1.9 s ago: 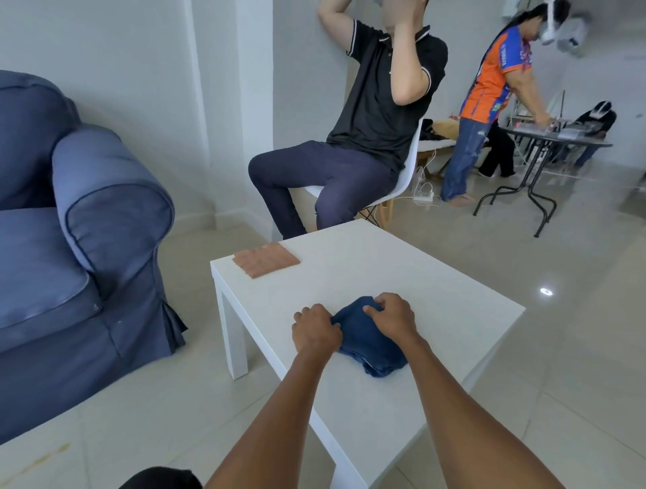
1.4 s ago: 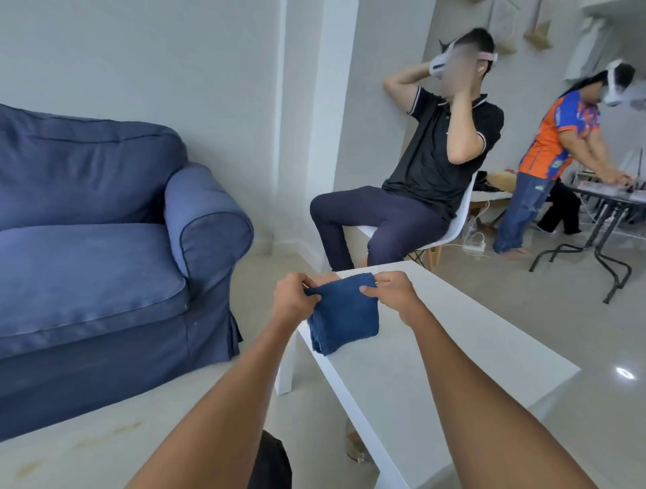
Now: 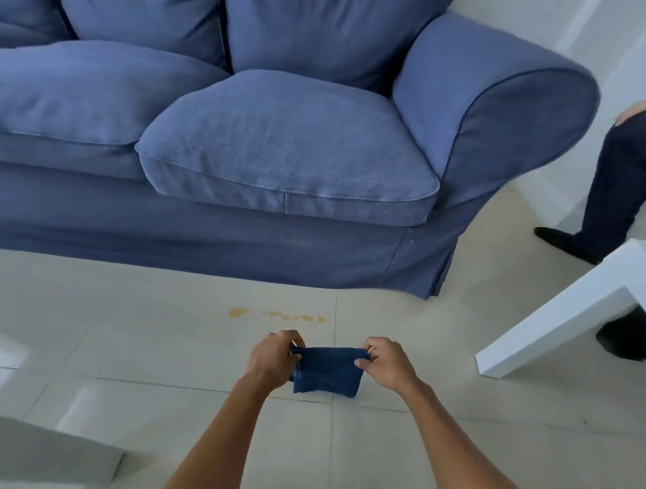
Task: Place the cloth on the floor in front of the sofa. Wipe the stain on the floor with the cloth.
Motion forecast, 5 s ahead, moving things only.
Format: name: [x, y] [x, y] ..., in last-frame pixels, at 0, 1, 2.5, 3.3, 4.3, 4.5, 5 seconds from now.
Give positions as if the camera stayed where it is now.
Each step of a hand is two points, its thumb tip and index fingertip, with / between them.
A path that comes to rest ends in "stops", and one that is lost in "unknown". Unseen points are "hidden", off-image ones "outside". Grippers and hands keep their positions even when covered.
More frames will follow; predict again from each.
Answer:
folded blue cloth: [329, 370] [324, 328] [317, 336] [311, 321] [297, 327] [286, 320] [294, 323]
left hand: [292, 351]/[303, 348] [262, 341]/[246, 323] [252, 351]/[226, 330] [250, 352]/[226, 331] [230, 347]/[205, 328] stops
right hand: [358, 363]/[362, 363] [320, 311]/[327, 298] [294, 336]/[303, 310] [289, 321]/[295, 298] [274, 327]/[277, 305] [262, 315]/[270, 295] [271, 323]/[274, 301]

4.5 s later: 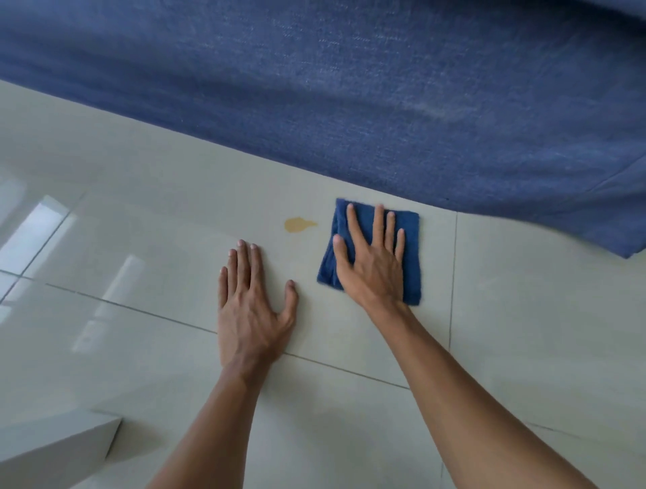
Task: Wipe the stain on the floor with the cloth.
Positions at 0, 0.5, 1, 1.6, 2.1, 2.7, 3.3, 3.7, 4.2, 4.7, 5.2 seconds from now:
folded blue cloth: [372, 250] [384, 257] [396, 264] [400, 281] [407, 287] [400, 254] [377, 263] [321, 234] [318, 264] [340, 295] [404, 297]
left hand: [289, 283]/[249, 246] [286, 284]/[249, 247] [287, 283]/[250, 246] [288, 284]/[250, 248] [286, 283]/[246, 248] [288, 284]/[249, 247] [255, 270]/[233, 229] [240, 266]/[224, 232] [232, 269]/[222, 234] stops
right hand: [340, 239]/[355, 207] [354, 254]/[360, 218] [365, 255]/[384, 224] [372, 276]/[386, 239] [378, 292]/[380, 251] [370, 245]/[388, 216] [353, 263]/[357, 226] [301, 239]/[292, 203] [295, 271]/[287, 231] [310, 307]/[308, 263] [380, 291]/[391, 254]

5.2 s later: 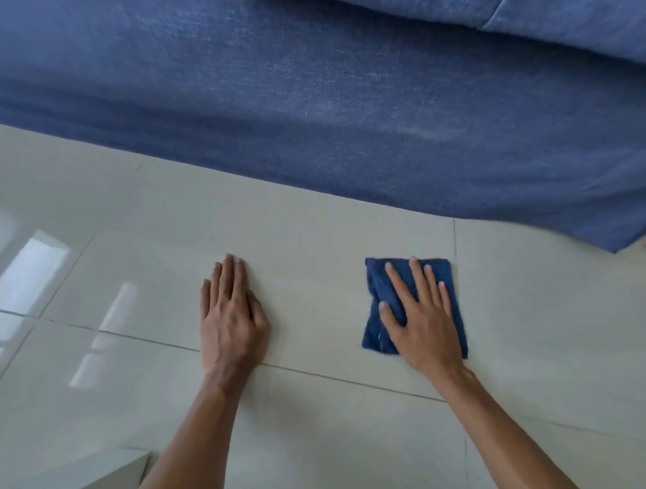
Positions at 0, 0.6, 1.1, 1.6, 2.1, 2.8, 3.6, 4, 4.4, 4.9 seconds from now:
folded blue cloth: [413, 307] [416, 297] [412, 351] [410, 354] [398, 318] [337, 285] [376, 242] [437, 266] [424, 291] [442, 291]
left hand: [245, 295]/[234, 262] [245, 295]/[235, 260] [245, 295]/[235, 260] [242, 296]/[233, 260] [235, 300]/[229, 261] [251, 287]/[230, 257] [256, 290]/[235, 258] [309, 274]/[288, 239] [298, 274]/[285, 241] [294, 275]/[285, 242]
right hand: [389, 302]/[396, 266] [385, 289]/[401, 258] [385, 361]/[384, 315] [383, 359]/[381, 313] [376, 315]/[377, 278] [312, 291]/[309, 253] [347, 236]/[364, 208] [416, 259]/[432, 230] [403, 286]/[414, 249] [420, 281]/[431, 249]

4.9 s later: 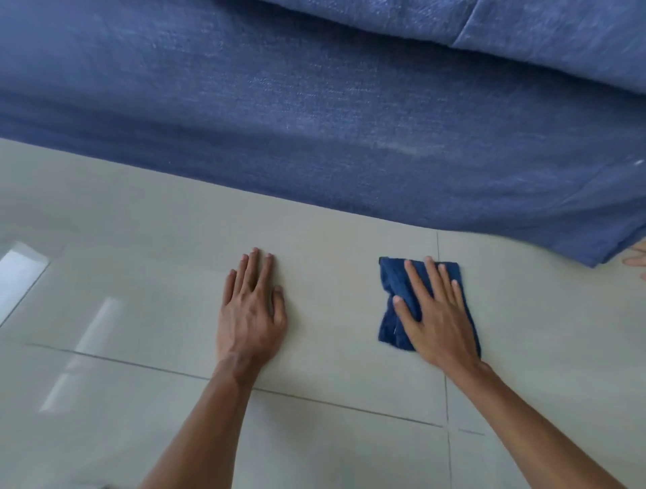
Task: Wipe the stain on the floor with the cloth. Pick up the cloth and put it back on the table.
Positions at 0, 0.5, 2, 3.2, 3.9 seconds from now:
folded blue cloth: [426, 307] [436, 319] [407, 358] hidden hidden
left hand: [273, 289]/[265, 256] [275, 290]/[266, 256] [380, 310]/[369, 298] unknown
right hand: [403, 296]/[414, 264] [411, 307]/[424, 274] [441, 318]/[439, 303] unknown

